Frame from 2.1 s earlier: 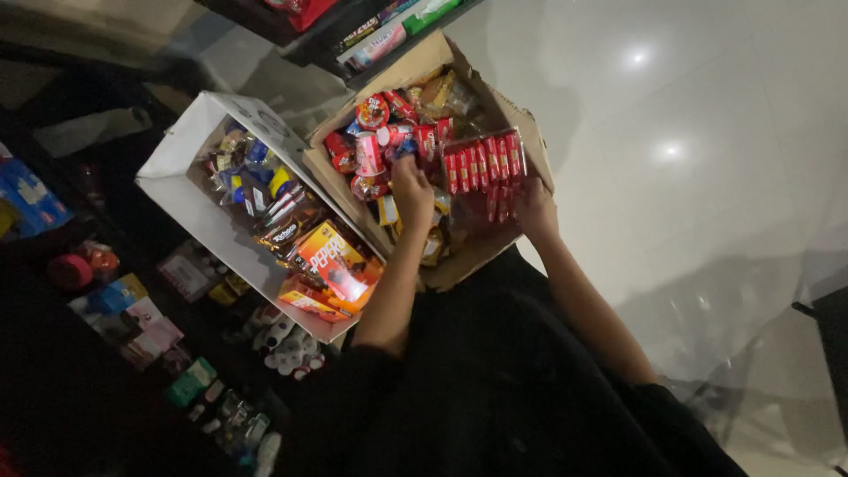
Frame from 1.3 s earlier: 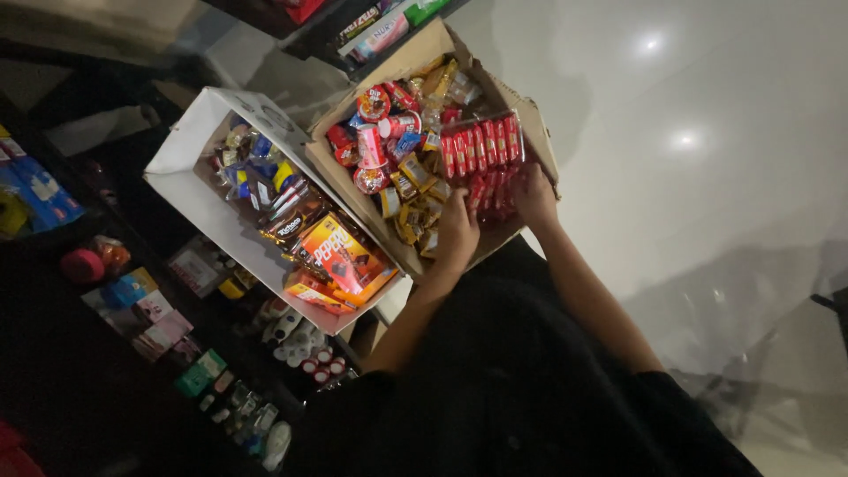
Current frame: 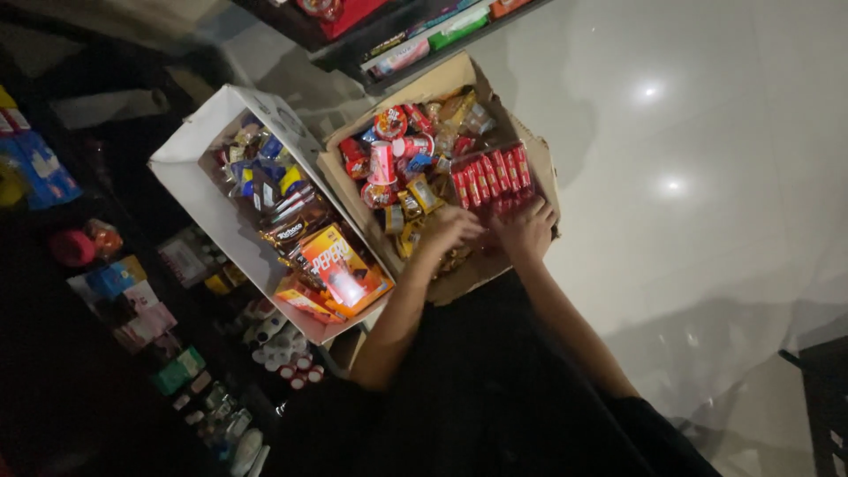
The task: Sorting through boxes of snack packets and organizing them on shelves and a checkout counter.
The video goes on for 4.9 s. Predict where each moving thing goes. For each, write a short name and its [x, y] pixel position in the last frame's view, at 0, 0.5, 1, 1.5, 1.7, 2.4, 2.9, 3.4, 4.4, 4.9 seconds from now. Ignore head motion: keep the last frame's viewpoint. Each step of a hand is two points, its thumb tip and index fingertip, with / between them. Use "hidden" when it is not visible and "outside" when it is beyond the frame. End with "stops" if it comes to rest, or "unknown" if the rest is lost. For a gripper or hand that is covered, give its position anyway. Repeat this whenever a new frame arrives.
clear tray of small red snack packets: [494, 193] [502, 195] [490, 183] [494, 181] [495, 183] [495, 183] [493, 177] [494, 180] [496, 183] [495, 189]
small red snack packet: [462, 146] [462, 146] [475, 212] [491, 221] [496, 222] [483, 213] hidden hidden hidden hidden
small red snack packet: [419, 119] [419, 119] [419, 119] [419, 119] [419, 119] [419, 119] [419, 119] [414, 112] [464, 212] [471, 242]
left hand: [466, 223]/[475, 222] [449, 159]/[447, 138] [463, 207]/[461, 204] [489, 223]/[488, 201] [492, 230]/[494, 204] [487, 222]/[479, 199] [473, 210]/[472, 196] [429, 136]/[426, 106] [468, 228]/[458, 220] [467, 243]/[467, 227]
right hand: [492, 216]/[541, 198] [499, 216]/[546, 205] [492, 192]/[539, 175] [496, 204]/[544, 179] [497, 202]/[541, 183] [491, 203]/[542, 182] [483, 201]/[539, 175] [489, 199]/[538, 170] [493, 220]/[490, 213] [486, 243]/[485, 232]

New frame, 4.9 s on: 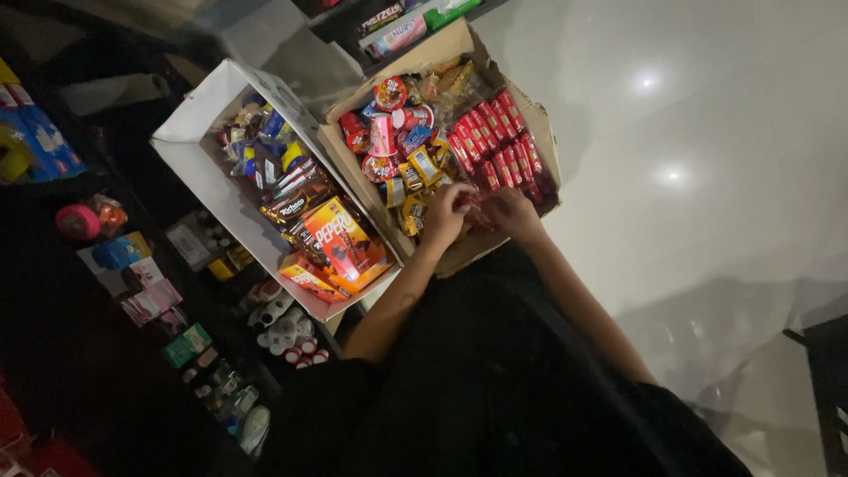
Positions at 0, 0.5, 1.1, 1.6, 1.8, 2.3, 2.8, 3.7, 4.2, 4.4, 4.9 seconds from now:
clear tray of small red snack packets: [497, 150] [501, 150] [495, 149] [454, 172] [443, 220] [485, 228] [618, 157] outside outside outside outside
left hand: [471, 206]/[470, 190] [468, 175]/[459, 171] [485, 177]/[454, 163] [437, 201]/[424, 192] [432, 245]/[415, 231] [473, 252]/[451, 239] [603, 184]/[574, 170] outside outside outside outside
right hand: [489, 205]/[489, 194] [487, 189]/[491, 186] [514, 188]/[530, 161] [487, 192]/[484, 192] [487, 239]/[482, 218] [522, 241]/[516, 222] [657, 181]/[659, 175] outside outside outside outside

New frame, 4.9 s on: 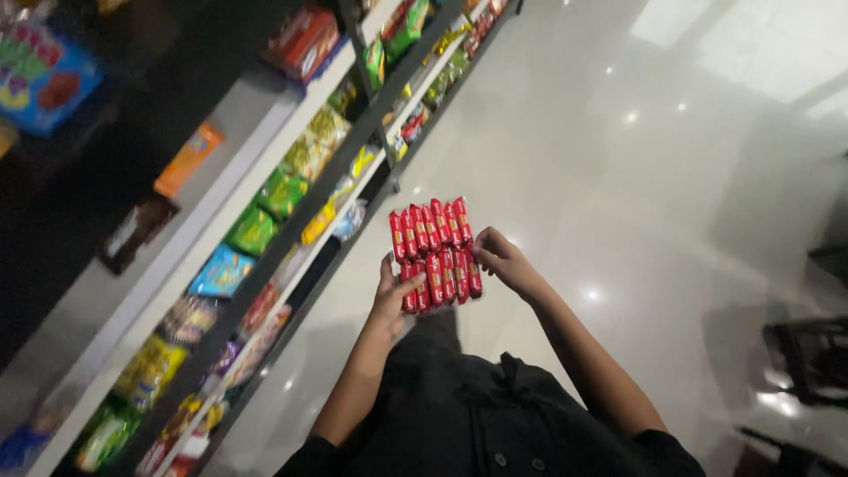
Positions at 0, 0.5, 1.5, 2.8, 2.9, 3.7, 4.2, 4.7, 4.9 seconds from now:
clear tray of small red snack packets: [436, 254] [448, 230] [472, 167] [413, 248] [393, 260] [286, 276] [289, 275] [297, 317] [287, 365]
black smartphone: hidden [513, 39] [518, 48] [474, 178] [438, 191] [301, 167] [298, 171] [290, 165] [290, 165]
left hand: [423, 276]/[399, 248] [430, 247]/[415, 212] [473, 184]/[438, 182] [404, 276]/[374, 253] [387, 289]/[358, 269] [285, 303]/[254, 300] [290, 303]/[260, 306] [312, 345]/[284, 357] [301, 388]/[276, 403]
right hand: [475, 247]/[477, 252] [499, 234]/[494, 239] [493, 80]/[528, 47] [471, 225]/[519, 190] [441, 233]/[483, 197] [289, 189]/[325, 151] [298, 198]/[320, 148] [313, 229]/[307, 205] [288, 283]/[276, 262]

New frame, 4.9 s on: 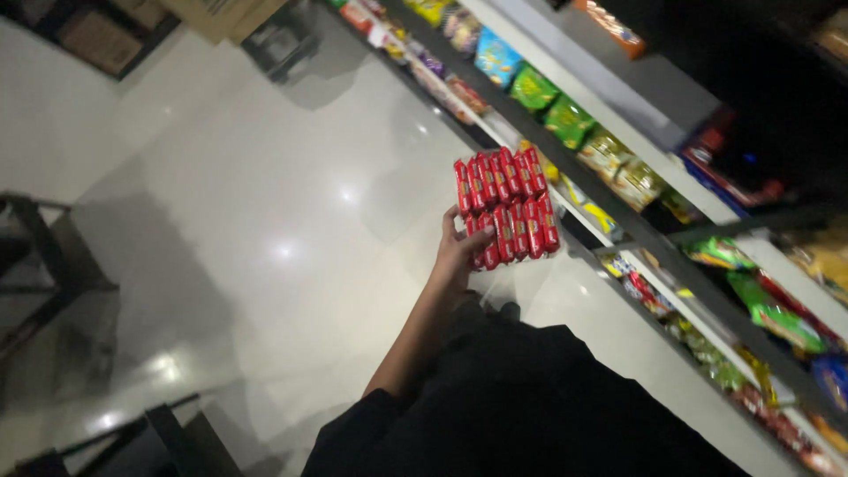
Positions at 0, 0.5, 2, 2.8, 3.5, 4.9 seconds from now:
clear tray of small red snack packets: [506, 208] [337, 267] outside outside outside outside
left hand: [491, 227]/[466, 205] [299, 303]/[288, 273] outside outside outside outside
right hand: [604, 197]/[627, 181] [431, 232]/[441, 218] outside outside outside outside

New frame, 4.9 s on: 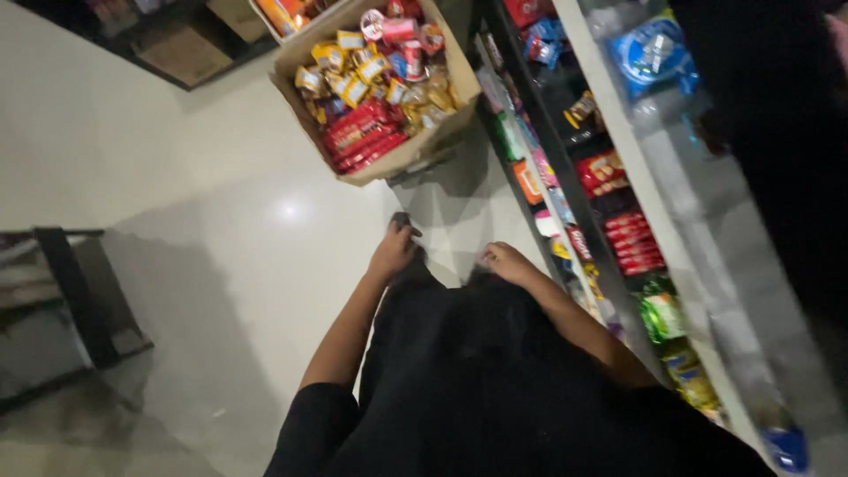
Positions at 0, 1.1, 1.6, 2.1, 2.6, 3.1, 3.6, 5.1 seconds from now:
clear tray of red Fita cracker packets: [603, 174] [603, 174] [612, 182] [581, 209] [443, 152] [367, 149] [357, 120] [378, 42]
left hand: [415, 247]/[417, 234] [529, 196]/[539, 194] [572, 188]/[580, 166] [547, 210]/[547, 191] [407, 171]/[401, 151] [325, 144]/[325, 126] [310, 97]/[315, 77] [329, 29]/[357, 27]
right hand: [486, 260]/[484, 257] [587, 201]/[627, 192] [617, 208]/[621, 201] [566, 252]/[568, 247] [452, 201]/[440, 184] [372, 160]/[377, 161] [357, 132]/[360, 128] [348, 103]/[370, 87]

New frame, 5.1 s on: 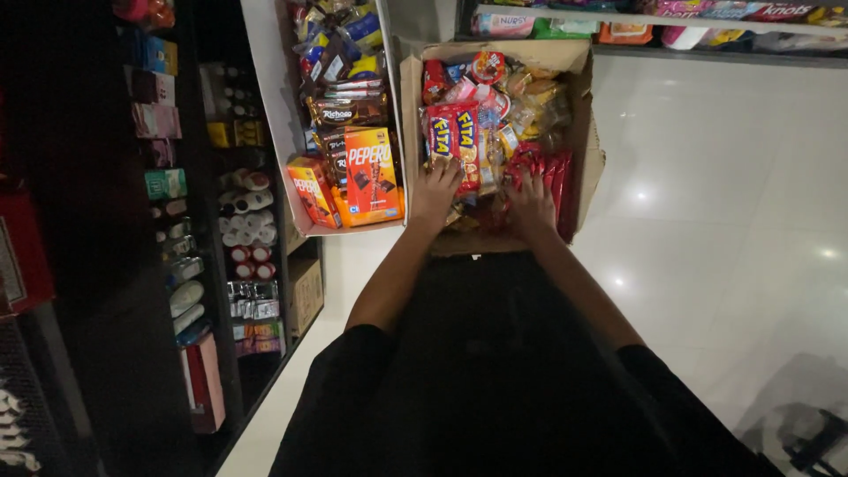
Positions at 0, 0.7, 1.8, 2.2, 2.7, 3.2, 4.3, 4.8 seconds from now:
red Fita cracker packet: [519, 179] [516, 171] [429, 170] [436, 173] [437, 168] [433, 169] [426, 138] [426, 141]
left hand: [445, 197]/[458, 168] [453, 192]/[457, 167] [439, 175]/[430, 159] [444, 179]/[440, 167] [447, 175]/[437, 159] [443, 176]/[437, 167] [462, 174]/[444, 146] [459, 191]/[469, 160]
right hand: [510, 212]/[507, 183] [515, 165]/[520, 161] [439, 162]/[468, 145] [446, 166]/[476, 137] [452, 152]/[465, 125] [446, 152]/[462, 126] [469, 158]/[474, 139] [511, 168]/[508, 156]

